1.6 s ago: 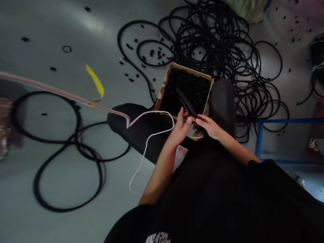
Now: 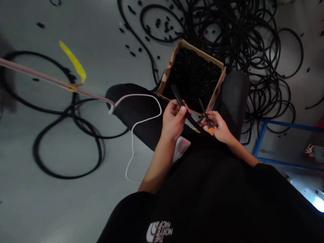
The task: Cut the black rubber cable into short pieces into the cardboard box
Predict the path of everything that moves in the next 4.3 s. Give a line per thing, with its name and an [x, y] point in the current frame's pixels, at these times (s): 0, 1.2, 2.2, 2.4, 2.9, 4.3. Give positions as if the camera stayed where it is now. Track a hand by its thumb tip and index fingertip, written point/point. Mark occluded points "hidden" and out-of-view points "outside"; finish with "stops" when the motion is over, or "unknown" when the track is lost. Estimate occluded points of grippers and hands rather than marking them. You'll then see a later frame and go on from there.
black scissors with orange accents: [208, 122] [216, 106] [204, 93] [202, 91] [203, 97] [206, 95]
black rubber cable: [186, 113] [130, 109] [185, 115] [185, 115] [177, 113] [182, 113]
left hand: [186, 105]/[182, 104] [146, 78]/[143, 82] [197, 89]/[193, 87] [196, 88]/[193, 88] [190, 85]/[190, 89] [197, 87]/[194, 85]
right hand: [201, 129]/[203, 114] [211, 112]/[212, 103] unknown

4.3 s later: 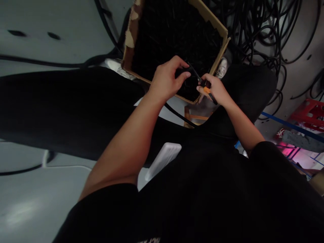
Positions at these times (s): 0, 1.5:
left hand: [193, 74]/[188, 68] [189, 71]/[181, 71]

